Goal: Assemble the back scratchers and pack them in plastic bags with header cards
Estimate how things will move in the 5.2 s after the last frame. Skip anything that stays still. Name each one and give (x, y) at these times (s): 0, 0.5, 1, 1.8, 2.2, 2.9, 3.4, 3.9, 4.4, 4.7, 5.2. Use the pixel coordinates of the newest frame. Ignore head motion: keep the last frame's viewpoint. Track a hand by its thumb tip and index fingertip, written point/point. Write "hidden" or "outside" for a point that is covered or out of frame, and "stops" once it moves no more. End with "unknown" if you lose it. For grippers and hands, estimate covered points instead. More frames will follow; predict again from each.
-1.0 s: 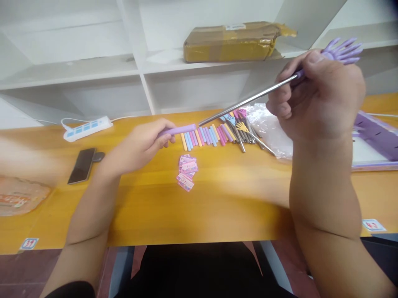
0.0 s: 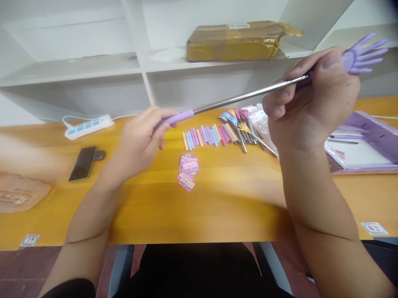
telescopic metal rod with purple claw: (286, 83) (282, 88) (278, 89) (275, 91) (273, 92) (254, 104) (228, 91) (217, 108) (211, 114) (208, 118) (205, 122)
purple handle grip: (173, 119) (173, 121) (176, 122) (173, 121) (173, 122) (180, 128) (154, 116) (149, 125) (154, 127) (158, 129) (161, 131)
left hand: (167, 123)/(182, 117) (169, 125)/(187, 117) (168, 127)/(189, 118) (166, 126)/(184, 121) (166, 128)/(185, 122) (168, 134)/(190, 125) (152, 120)/(160, 121) (146, 119)/(135, 139) (148, 124)/(139, 143) (148, 129)/(146, 145) (146, 132)/(142, 144)
right hand: (323, 46)/(294, 88) (330, 53)/(293, 94) (318, 56)/(288, 98) (326, 57)/(281, 104) (320, 62)/(277, 104) (281, 84)/(264, 114) (264, 81)/(266, 67) (239, 106)/(229, 105) (231, 112)/(220, 113) (226, 117)/(215, 120) (220, 121)/(213, 126)

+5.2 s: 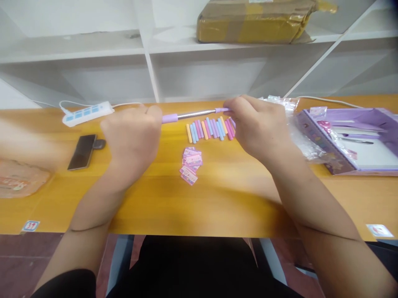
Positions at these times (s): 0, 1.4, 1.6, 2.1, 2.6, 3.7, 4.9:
telescopic metal rod with purple claw: (215, 111) (210, 122) (208, 121) (209, 121) (205, 120) (238, 58) (239, 42)
purple handle grip: (165, 119) (164, 124) (165, 123) (151, 121) (111, 108) (35, 82) (53, 81)
left hand: (148, 121)/(144, 134) (144, 122)/(144, 137) (142, 123)/(147, 136) (160, 120)/(164, 131) (146, 126)/(153, 134) (20, 60)/(21, 90) (53, 65)/(45, 91)
right hand: (231, 112)/(221, 117) (221, 121)/(220, 122) (224, 118)/(216, 123) (215, 123)/(216, 124) (225, 115)/(211, 118) unknown

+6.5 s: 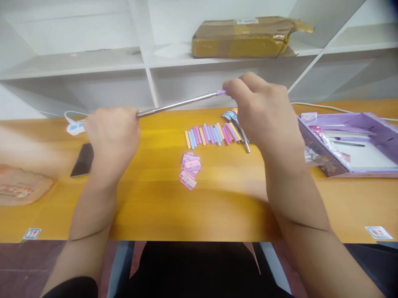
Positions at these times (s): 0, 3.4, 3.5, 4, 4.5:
telescopic metal rod with purple claw: (196, 99) (218, 73) (215, 74) (196, 104) (183, 124)
purple handle grip: hidden (83, 100) (92, 101) hidden hidden
left hand: (125, 123)/(131, 127) (78, 101)/(86, 107) (85, 102)/(93, 106) (142, 126)/(148, 130) (144, 130)/(150, 140)
right hand: (243, 94)/(224, 98) (327, 52)/(322, 46) (311, 60)/(309, 51) (219, 97)/(211, 104) (207, 119)/(198, 127)

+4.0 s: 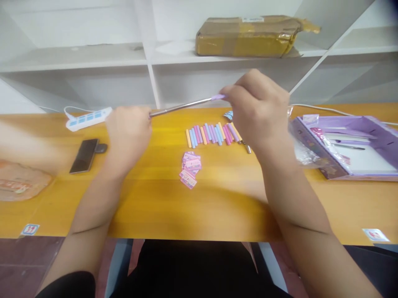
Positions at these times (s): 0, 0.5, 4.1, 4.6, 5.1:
telescopic metal rod with purple claw: (199, 102) (185, 121) (238, 70) (237, 70) (194, 107)
left hand: (143, 123)/(149, 127) (146, 127)/(151, 137) (104, 104)/(107, 111) (103, 105)/(110, 111) (153, 123)/(157, 126)
right hand: (224, 94)/(214, 102) (210, 117)/(200, 125) unknown

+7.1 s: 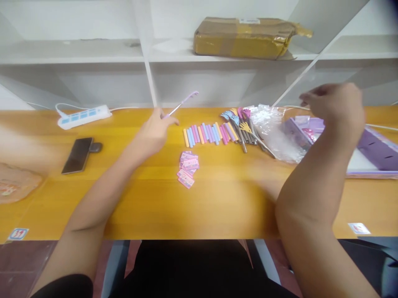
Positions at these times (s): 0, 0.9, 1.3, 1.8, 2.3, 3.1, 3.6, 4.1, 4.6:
telescopic metal rod with purple claw: (182, 103) (207, 94) (241, 80) (227, 107) (243, 92) (212, 115) (209, 122) (195, 117) (171, 98)
purple handle grip: hidden (192, 127) (204, 113) hidden hidden hidden hidden hidden (212, 122)
clear plastic bag: hidden (209, 124) (202, 119) (176, 102) (167, 105) (167, 104) (172, 105) (169, 96) (145, 84)
left hand: (168, 126)/(178, 125) (210, 144)/(203, 147) (203, 130)/(190, 134) (158, 80)/(146, 96) (183, 105)/(175, 115) (184, 98)/(174, 112) (190, 109)/(181, 117) (195, 114)/(187, 116) (154, 79)/(160, 97)
right hand: (300, 101)/(302, 103) (203, 103)/(208, 115) (225, 78)/(220, 97) (203, 129)/(215, 131) (246, 91)/(229, 123) (216, 121)/(210, 131) (210, 126)/(209, 91) (200, 136)/(201, 96) (208, 126)/(223, 144)

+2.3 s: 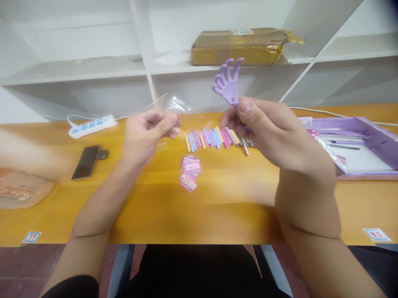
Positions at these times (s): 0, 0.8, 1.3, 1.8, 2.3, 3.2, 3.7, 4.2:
telescopic metal rod with purple claw: (234, 101) (208, 122) (206, 128) (193, 124) (170, 108) (142, 104) (128, 102) (119, 92)
purple handle grip: hidden hidden hidden hidden (209, 127) (197, 128) (189, 123) (186, 123)
clear plastic bag: (167, 114) (166, 114) (171, 115) (168, 107) (146, 98) (110, 93) (95, 88) (91, 78)
left hand: (181, 114)/(174, 123) (180, 109)/(173, 120) (187, 118)/(180, 124) (191, 122)/(185, 124) (154, 94)/(160, 108) (180, 109)/(179, 119) (172, 105)/(175, 112) (170, 105)/(175, 112)
right hand: (235, 101)/(224, 129) (211, 127)/(207, 136) (207, 131)/(205, 100) (199, 141)/(198, 104) (205, 132)/(221, 148) (200, 143)/(214, 149) (207, 132)/(225, 146) (200, 133)/(214, 148)

